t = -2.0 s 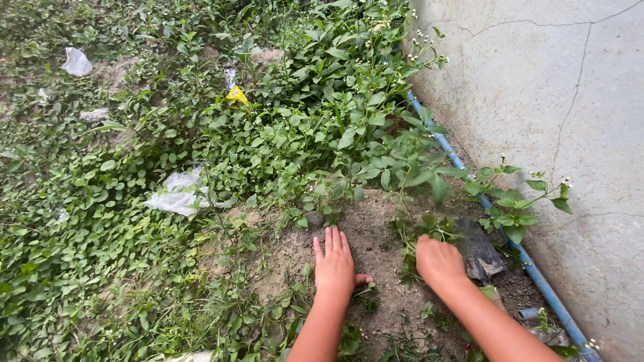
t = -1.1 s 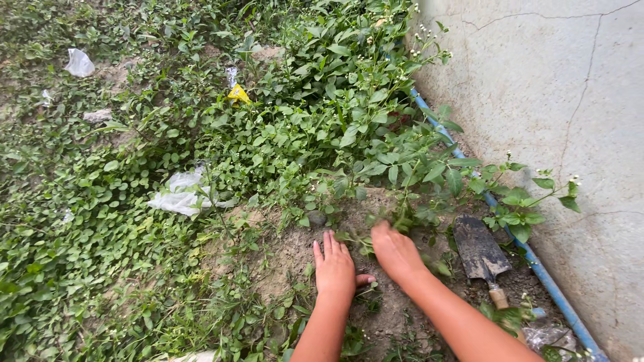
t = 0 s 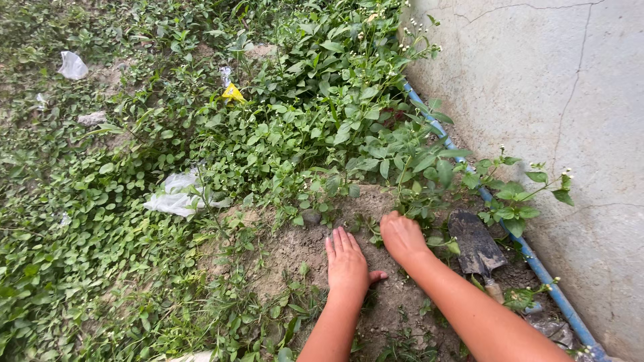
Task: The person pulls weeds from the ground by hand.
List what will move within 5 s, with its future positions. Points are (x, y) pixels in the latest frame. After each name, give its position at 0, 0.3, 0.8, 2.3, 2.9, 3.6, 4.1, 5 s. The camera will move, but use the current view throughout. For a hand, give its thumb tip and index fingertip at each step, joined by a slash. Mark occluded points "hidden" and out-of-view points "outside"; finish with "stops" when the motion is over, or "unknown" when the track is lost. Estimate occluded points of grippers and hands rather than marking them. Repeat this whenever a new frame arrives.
bunch of green weeds: (423, 229) (431, 229) (422, 217) (468, 258) (463, 230) (463, 237) (433, 272) (465, 245)
left hand: (386, 278)/(346, 231) (394, 278)/(356, 229) (406, 282)/(372, 233) (411, 281)/(380, 228) (413, 276)/(380, 226) (413, 276)/(380, 225) (410, 284)/(375, 230) (408, 276)/(379, 227)
right hand: (395, 225)/(395, 225) (417, 249)/(416, 248) (398, 224)/(398, 221) (427, 250)/(429, 252) (427, 232)/(423, 223) (424, 229)/(420, 226) (428, 248)/(419, 240) (452, 224)/(455, 227)

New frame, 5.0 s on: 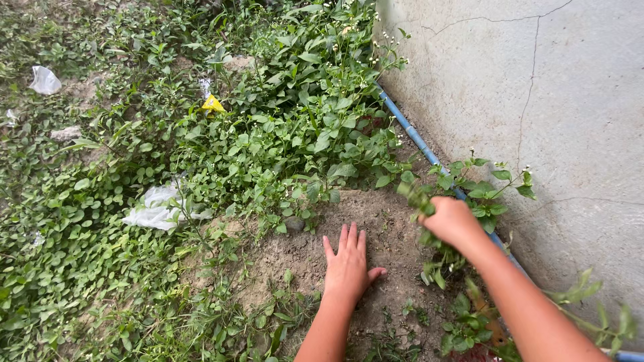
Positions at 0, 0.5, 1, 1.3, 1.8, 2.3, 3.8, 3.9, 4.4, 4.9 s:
bunch of green weeds: (439, 241) (425, 244) (421, 251) (404, 270) (357, 293) (341, 296) (320, 323) (309, 326) (306, 327) (319, 325)
left hand: (388, 273)/(359, 228) (376, 269)/(344, 224) (357, 267)/(326, 225) (288, 262)/(271, 240) (266, 276)/(248, 254) (253, 286)/(233, 268) (220, 323)/(197, 308) (219, 323)/(196, 308) (211, 330)/(189, 316) (218, 325)/(196, 311)
right hand: (427, 221)/(430, 224) (384, 234)/(379, 229) (384, 241)/(380, 235) (375, 280)/(358, 272) (300, 324)/(289, 316) (290, 319)/(292, 316) (271, 351)/(258, 346) (257, 353)/(240, 346) (252, 333)/(254, 331) (267, 342)/(269, 341)

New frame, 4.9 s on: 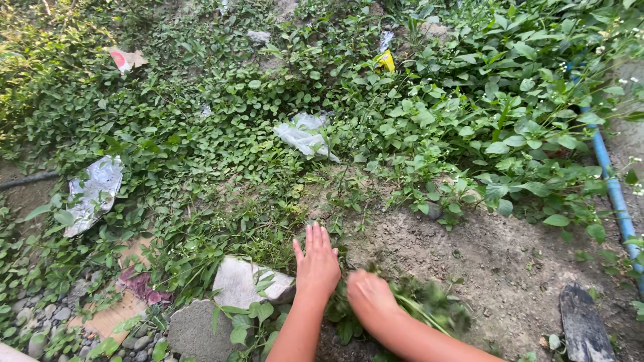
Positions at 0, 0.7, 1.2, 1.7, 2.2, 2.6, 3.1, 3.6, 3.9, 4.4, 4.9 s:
bunch of green weeds: (415, 304) (445, 294) (436, 281) (457, 321) (437, 305) (445, 310) (424, 304) (444, 308) (434, 305) (419, 303) (490, 342)
left hand: (334, 249)/(320, 227) (347, 249)/(332, 227) (351, 252)/(338, 229) (354, 255)/(340, 231) (356, 255)/(343, 231) (355, 255)/(342, 230) (353, 253)/(339, 230) (352, 254)/(338, 231) (353, 254)/(339, 230) (353, 254)/(339, 231) (366, 254)/(354, 230)
right hand: (359, 287)/(361, 287) (382, 282)/(373, 267) (381, 265)/(382, 265) (405, 312)/(406, 306) (386, 296)/(385, 290) (394, 318)/(393, 313) (366, 297)/(365, 288) (394, 304)/(392, 299) (372, 306)/(371, 298) (369, 290)/(371, 284) (437, 325)/(438, 322)

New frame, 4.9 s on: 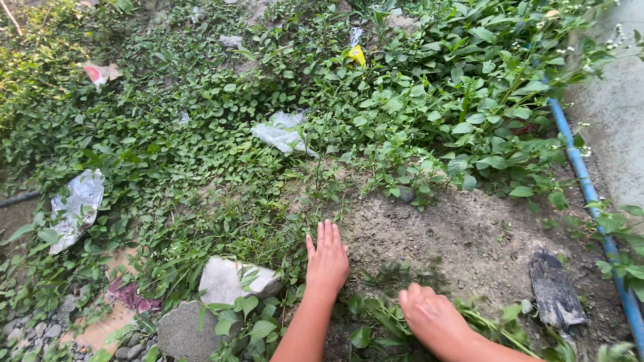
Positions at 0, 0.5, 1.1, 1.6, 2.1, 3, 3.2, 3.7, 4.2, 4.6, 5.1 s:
bunch of green weeds: (465, 318) (459, 296) (459, 295) (481, 330) (456, 306) (491, 313) (498, 315) (516, 355) (509, 331) (514, 343) (504, 322)
left hand: (345, 246)/(332, 224) (377, 255)/(369, 227) (381, 257)/(373, 229) (380, 254)/(372, 228) (362, 245)/(352, 220) (381, 241)/(371, 215) (387, 238)/(378, 211) (396, 236)/(388, 210) stops
right hand: (415, 307)/(416, 304) (398, 281)/(400, 280) (395, 274)/(398, 272) (426, 326)/(428, 321) (382, 295)/(377, 284) (433, 289)/(432, 283) (435, 284)/(435, 280) (449, 339)/(450, 334) (458, 295)/(453, 290) (457, 306)/(455, 302) (449, 288)/(447, 284)

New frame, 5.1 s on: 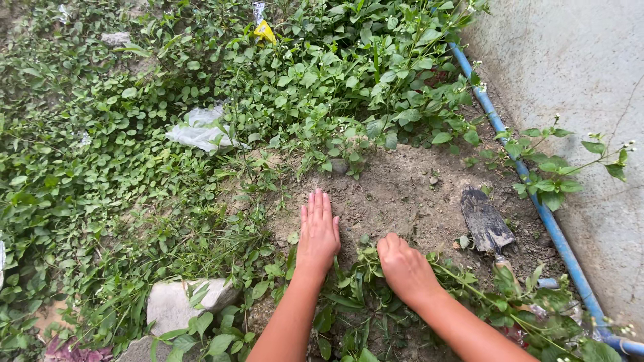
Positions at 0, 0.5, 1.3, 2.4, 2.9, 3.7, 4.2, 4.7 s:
bunch of green weeds: (443, 271) (445, 286) (457, 314) (452, 301) (430, 302) (420, 309) (422, 308) (419, 293)
left hand: (336, 216)/(324, 193) (336, 218)/(323, 194) (336, 221)/(323, 197) (350, 233)/(339, 206) (343, 231)/(332, 205) (336, 231)/(327, 205) (331, 229)/(320, 203) (329, 229)/(317, 205)
right hand: (391, 254)/(389, 251) (387, 284)/(375, 264) (399, 357)/(396, 344) (394, 319)/(391, 315) (363, 320)/(355, 310) (351, 305)/(350, 303) (437, 306)/(426, 298) (371, 277)/(370, 270)

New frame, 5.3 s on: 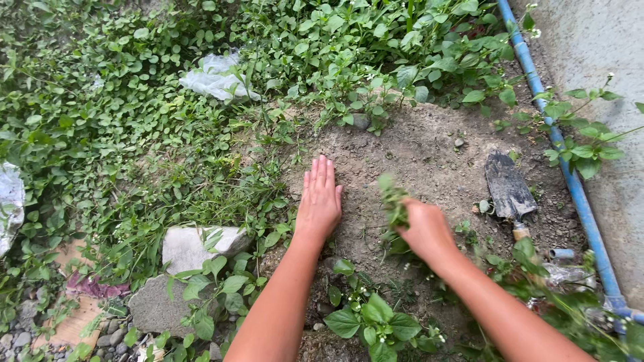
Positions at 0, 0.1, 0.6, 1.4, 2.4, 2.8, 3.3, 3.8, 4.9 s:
bunch of green weeds: (404, 223) (443, 244) (402, 232) (439, 238) (389, 231) (378, 237) (356, 203) (378, 225) (425, 148)
left hand: (339, 184)/(328, 159) (338, 183)/(326, 158) (335, 185)/(323, 159) (308, 167)/(294, 143) (301, 169)/(285, 147) (301, 167)/(284, 146) (295, 172)/(279, 151) (292, 177)/(277, 156) (374, 157)/(350, 130)
right hand: (400, 224)/(400, 210) (385, 231)/(373, 217) (394, 221)/(380, 208) (378, 228)/(367, 219) (342, 235)/(319, 222) (322, 246)/(315, 245) (360, 194)/(350, 176) (338, 241)/(317, 241) (377, 129)/(374, 116)

